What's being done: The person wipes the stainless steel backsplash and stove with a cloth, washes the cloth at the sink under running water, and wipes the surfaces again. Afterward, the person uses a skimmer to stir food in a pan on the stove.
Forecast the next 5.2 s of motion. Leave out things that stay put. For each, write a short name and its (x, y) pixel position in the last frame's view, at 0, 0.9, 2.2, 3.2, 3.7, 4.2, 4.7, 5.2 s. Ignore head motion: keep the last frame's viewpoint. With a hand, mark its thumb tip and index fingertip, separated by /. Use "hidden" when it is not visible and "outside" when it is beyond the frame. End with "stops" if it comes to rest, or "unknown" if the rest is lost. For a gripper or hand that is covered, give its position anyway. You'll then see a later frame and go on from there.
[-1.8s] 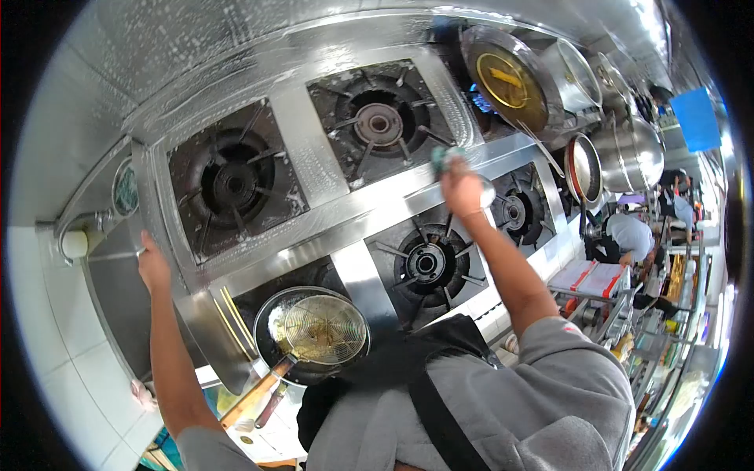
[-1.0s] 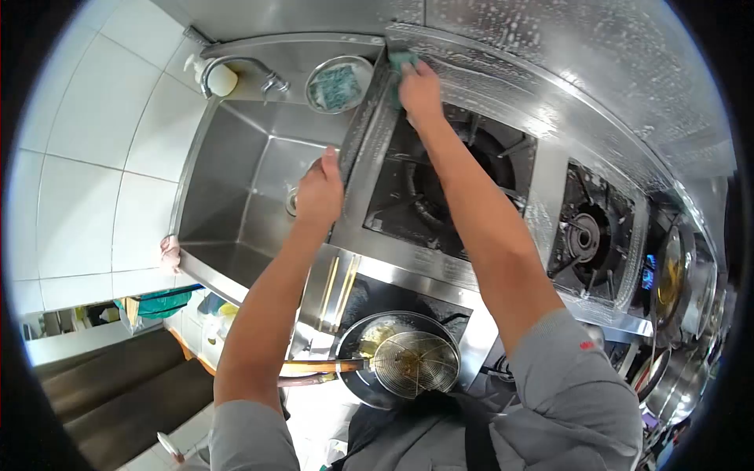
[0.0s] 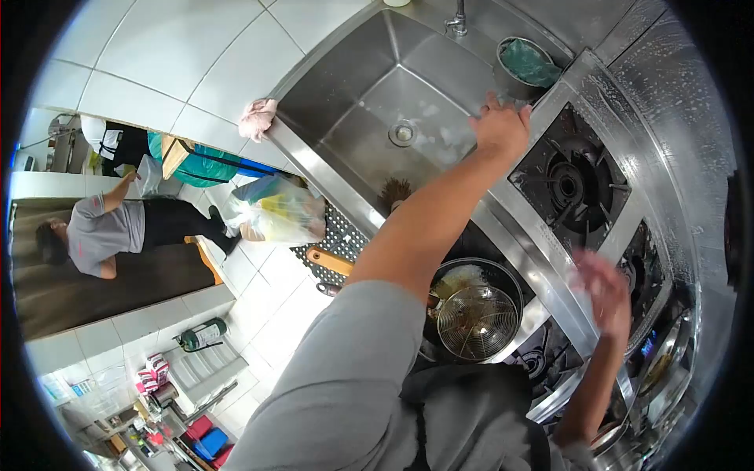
pale pink cloth: (257, 118) (266, 119) outside outside (580, 416) (626, 426) (616, 350) hidden
left hand: (525, 109)/(508, 107) (271, 122)/(269, 107) outside (579, 470)/(598, 442) (611, 431)/(609, 422) (651, 436)/(643, 426) (639, 237)/(620, 201) (508, 147)/(513, 117)
right hand: (595, 281)/(586, 254) outside (564, 461)/(571, 447) (614, 463)/(623, 445) (581, 383)/(577, 371) (615, 412)/(609, 380) (643, 341)/(631, 314) unknown

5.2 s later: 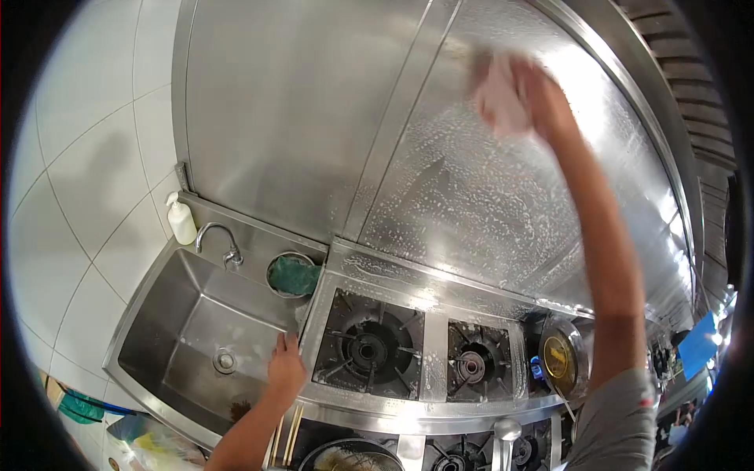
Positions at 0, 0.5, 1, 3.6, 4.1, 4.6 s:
pale pink cloth: (503, 94) (321, 200) (404, 27) hidden (468, 278) (595, 171)
right hand: (525, 68)/(507, 68) (348, 215)/(345, 204) (390, 18)/outside unknown

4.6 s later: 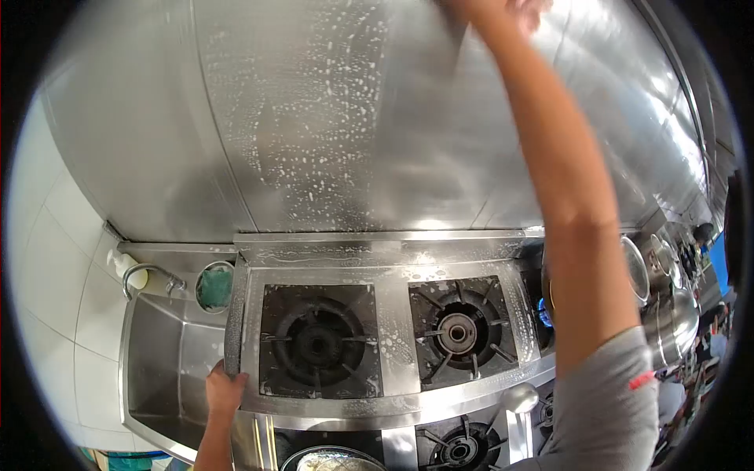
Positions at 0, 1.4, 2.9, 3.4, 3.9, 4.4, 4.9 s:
pale pink cloth: (527, 14) outside (274, 221) (504, 233) (518, 239) (359, 248) (277, 261)
left hand: (242, 379)/(229, 364) (239, 378)/(229, 369) (237, 373)/(231, 366) (239, 373)/(228, 373) (235, 370)/(224, 373) (252, 370)/(239, 371) (233, 356)/(226, 357)
right hand: outside outside (250, 229)/(256, 224) (501, 230)/(506, 226) (521, 226)/(532, 245) (352, 226)/(374, 263) (294, 252)/(290, 257)

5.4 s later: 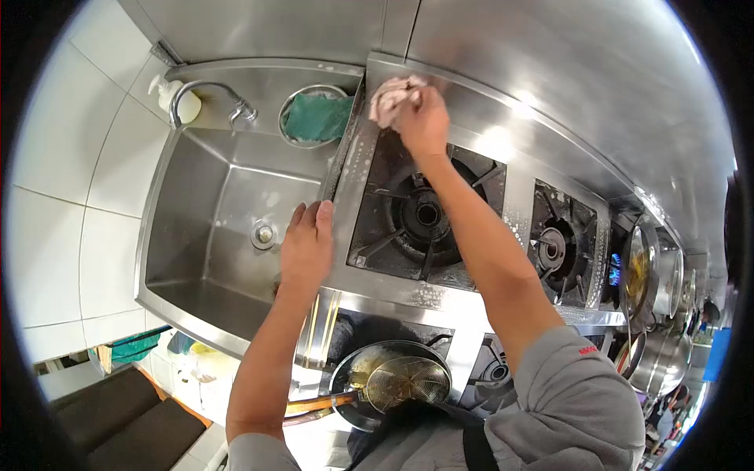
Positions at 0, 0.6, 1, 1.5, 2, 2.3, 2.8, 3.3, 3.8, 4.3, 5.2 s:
pale pink cloth: (396, 100) (351, 201) (351, 157) (476, 315) (428, 103) (413, 121) (517, 165) (519, 233) (477, 281) (610, 303) (553, 179)
left hand: (323, 205)/(314, 205) (315, 200)/(312, 204) (312, 198)/(307, 200) (316, 199)/(309, 218) (319, 194)/(307, 210) (322, 194)/(307, 209) (323, 192)/(306, 211) (319, 190)/(301, 215) (306, 190)/(286, 197) (310, 189)/(288, 192) (308, 185)/(285, 201)
right hand: (406, 98)/(409, 91) (344, 237)/(343, 225) (346, 188)/(350, 184) (496, 326)/(494, 314) (415, 116)/(416, 101) (418, 138)/(424, 130) (515, 176)/(517, 166) (511, 240)/(519, 230) (468, 312)/(477, 298) (597, 312)/(603, 310) (539, 181)/(539, 176)

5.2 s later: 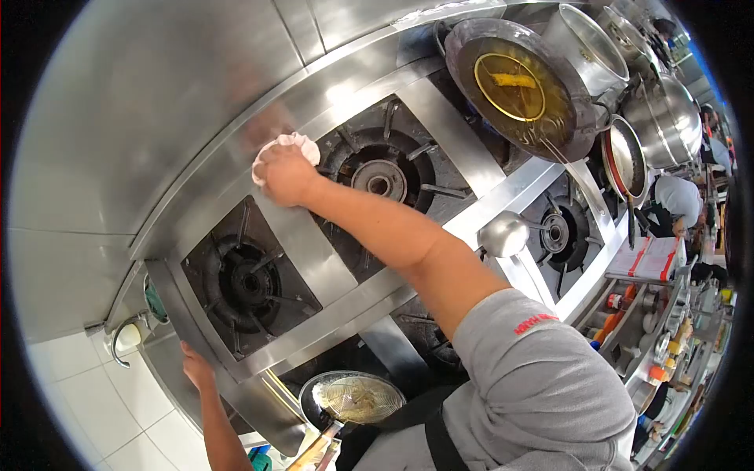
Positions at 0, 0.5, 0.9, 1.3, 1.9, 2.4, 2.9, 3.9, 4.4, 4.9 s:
pale pink cloth: (286, 153) (383, 154) (379, 280) (369, 355) outside hidden hidden hidden hidden outside
black gas valve lever: hidden hidden hidden hidden hidden (582, 280) (573, 271) (568, 271) (544, 309) hidden
left hand: (182, 342)/(192, 350) (182, 341)/(198, 355) (184, 338)/(194, 341) (249, 382)/(216, 363) outside (458, 469)/(445, 462) (481, 463)/(469, 458) (489, 438)/(481, 435) (470, 416)/(466, 410) (343, 464)/(341, 461)
right hand: (271, 178)/(271, 172) (391, 147)/(389, 140) (377, 301)/(371, 289) (345, 340)/(341, 336) (488, 466)/(493, 445) (584, 284)/(588, 274) (574, 273)/(576, 266) (568, 276)/(568, 273) (543, 359)/(540, 361) (528, 405)/(526, 402)

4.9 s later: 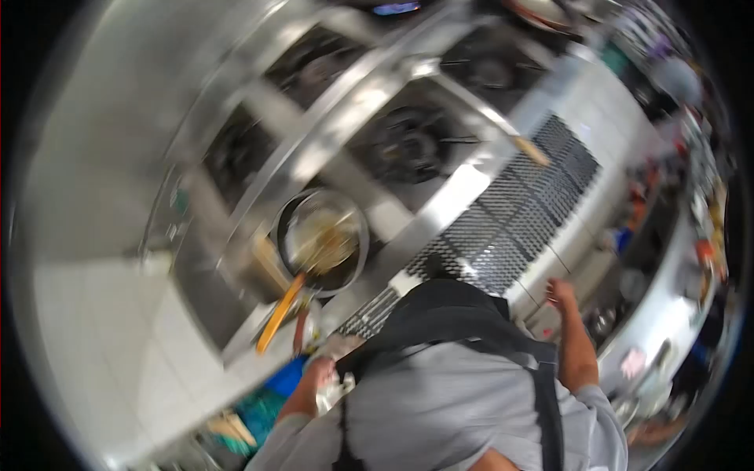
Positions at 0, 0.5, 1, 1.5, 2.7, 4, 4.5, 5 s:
pale pink cloth: (332, 389) (308, 404) (215, 365) (181, 293) (175, 208) (163, 261) (165, 265) (166, 257)
left hand: (335, 362)/(334, 359) (292, 400)/(289, 399) (206, 368)/(208, 361) (172, 301)/(172, 285) (178, 246)/(187, 241) (163, 263)/(164, 258) (169, 267)/(172, 264) (161, 258)/(164, 255)
right hand: (547, 282)/(546, 281) (496, 259)/(490, 256) (512, 339)/(509, 329) (289, 348)/(290, 328) (173, 209)/(174, 196) (161, 262)/(165, 259) (158, 258)/(162, 262) (161, 250)/(165, 246)

